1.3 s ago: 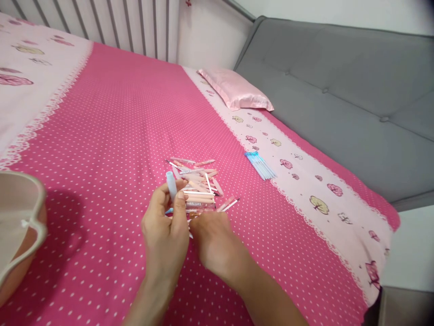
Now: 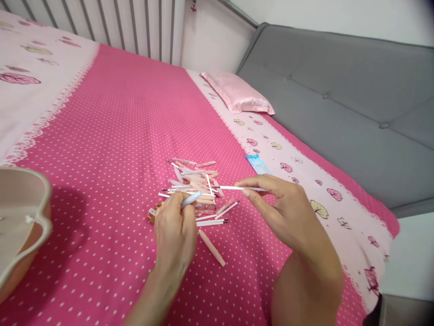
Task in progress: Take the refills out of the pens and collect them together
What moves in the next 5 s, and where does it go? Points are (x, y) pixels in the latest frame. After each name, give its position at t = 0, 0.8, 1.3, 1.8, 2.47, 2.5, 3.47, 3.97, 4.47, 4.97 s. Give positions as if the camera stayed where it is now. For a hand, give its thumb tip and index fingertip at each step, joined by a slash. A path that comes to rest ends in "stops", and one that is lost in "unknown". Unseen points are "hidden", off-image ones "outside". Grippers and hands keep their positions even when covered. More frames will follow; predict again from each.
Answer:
pale blue pen lower barrel: (191, 199) (199, 204) (212, 208) (221, 214) (217, 212) (218, 213) (223, 218) (210, 208) stops
white pen refill: (240, 188) (229, 196) (222, 204) (233, 210) (228, 204) (229, 205) (238, 207) (219, 193) (221, 192) hidden
blue pen upper barrel: (170, 209) (170, 209) (170, 209) (170, 209) (170, 209) (170, 209) (205, 184) (234, 163) (230, 170) (221, 177)
left hand: (186, 207)/(196, 209) (193, 208)/(200, 213) (207, 213)/(208, 222) (219, 217)/(219, 226) (217, 217)/(216, 231) (219, 218)/(217, 233) (225, 224)/(219, 241) (219, 207)/(218, 224) (220, 207)/(220, 223) (219, 206)/(223, 218)
right hand: (247, 189)/(234, 186) (241, 196)/(229, 196) (236, 199)/(222, 200) (223, 185)/(211, 171) (240, 159)/(214, 168) (235, 161)/(212, 170) unknown

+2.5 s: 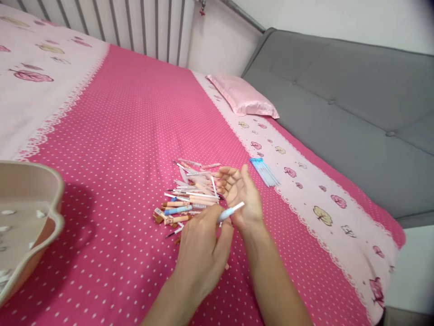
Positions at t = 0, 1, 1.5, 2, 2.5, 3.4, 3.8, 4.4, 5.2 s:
pale blue pen lower barrel: (225, 215) (231, 221) (218, 210) (220, 209) (219, 209) (221, 207) stops
white pen refill: (237, 207) (246, 210) (227, 195) (229, 194) hidden hidden hidden hidden hidden
blue pen upper barrel: (178, 210) (218, 185) (248, 166) (246, 174) (239, 180) (236, 184) stops
left hand: (226, 220)/(224, 235) (232, 226)/(227, 243) (227, 209)/(225, 226) (228, 209)/(227, 225) (227, 208)/(230, 220) (227, 208)/(230, 222) (226, 206)/(229, 220) (228, 208)/(230, 223) (230, 207)/(230, 229)

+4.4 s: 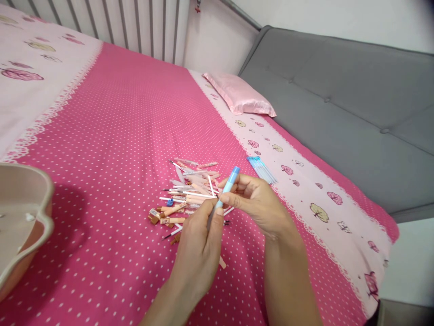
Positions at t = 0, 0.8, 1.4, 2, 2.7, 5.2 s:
pale blue pen lower barrel: (218, 206) (220, 207) (221, 208) (220, 207) (220, 207) (234, 225)
blue pen upper barrel: (230, 182) (230, 183) (232, 183) (229, 183) (229, 183) (250, 190)
left hand: (224, 207)/(226, 223) (225, 207)/(225, 229) (227, 209)/(226, 228) (227, 208)/(227, 227) (228, 207)/(228, 228) (246, 224)/(240, 244)
right hand: (220, 198)/(219, 188) (226, 197)/(216, 175) (219, 197)/(217, 178) (224, 196)/(217, 173) (224, 197)/(215, 174) unknown

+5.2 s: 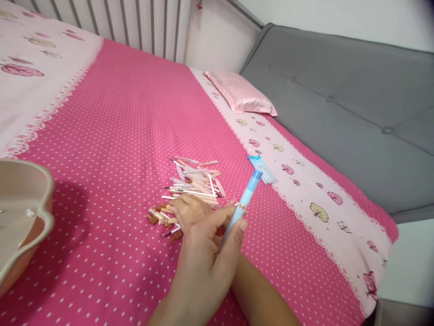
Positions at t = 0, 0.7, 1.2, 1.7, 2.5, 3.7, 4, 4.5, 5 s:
pale blue pen lower barrel: (234, 223) (233, 221) (226, 215) (229, 215) (230, 216) (203, 197) (191, 193) (214, 177) (261, 165)
blue pen upper barrel: (251, 188) (249, 188) (239, 182) (242, 187) (244, 187) (204, 172) (186, 169) (212, 149) (261, 148)
dark blue pen topper: hidden hidden (216, 179) hidden hidden (212, 146) (184, 143) (215, 120) (267, 131)
left hand: (246, 222)/(240, 242) (243, 220)/(241, 237) (238, 215)/(241, 215) (239, 216)/(235, 229) (240, 217)/(238, 229) (216, 198)/(210, 188) (201, 194)/(196, 181) (205, 193)/(190, 177) (210, 196)/(201, 190)

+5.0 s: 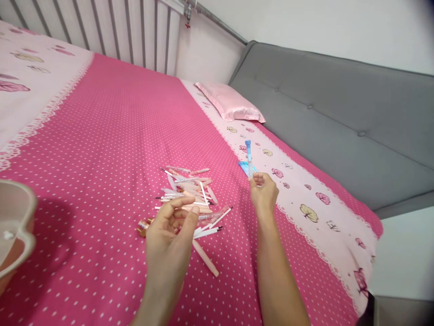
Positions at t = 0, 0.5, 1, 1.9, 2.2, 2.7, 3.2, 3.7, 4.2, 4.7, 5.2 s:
pale blue pen lower barrel: (251, 172) (250, 181) (248, 185) (248, 183) (249, 183) stops
blue pen upper barrel: (250, 156) (245, 169) (241, 173) (240, 170) stops
dark blue pen topper: (248, 143) (241, 163) (238, 167) (236, 165) stops
left hand: (199, 206)/(191, 200) (202, 208)/(194, 203) (202, 205)/(194, 202) (204, 209)/(198, 203) (205, 210)/(200, 205) (207, 209)/(200, 205) (204, 210)/(197, 205) (204, 210)/(196, 204) (203, 208)/(195, 203) (205, 208)/(197, 204) (209, 213)/(208, 203)
right hand: (251, 178)/(251, 175) (252, 188)/(253, 185) (250, 190)/(254, 188) (256, 192)/(255, 192) (256, 192)/(256, 192) (257, 190)/(256, 190) (257, 190)/(256, 190) (256, 190)/(255, 190) (256, 189)/(255, 190) (256, 189)/(256, 189) (262, 204)/(263, 200)

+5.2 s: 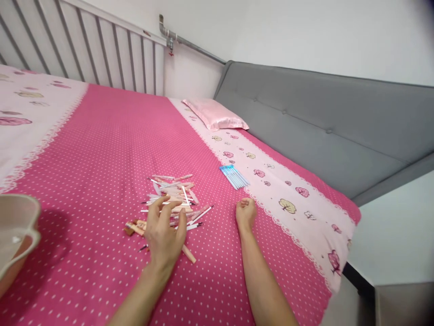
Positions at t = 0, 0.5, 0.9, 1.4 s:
left hand: (181, 210)/(180, 203) (199, 226)/(199, 214) (207, 298)/(208, 275) unknown
right hand: (241, 203)/(242, 199) (274, 252)/(282, 238) unknown

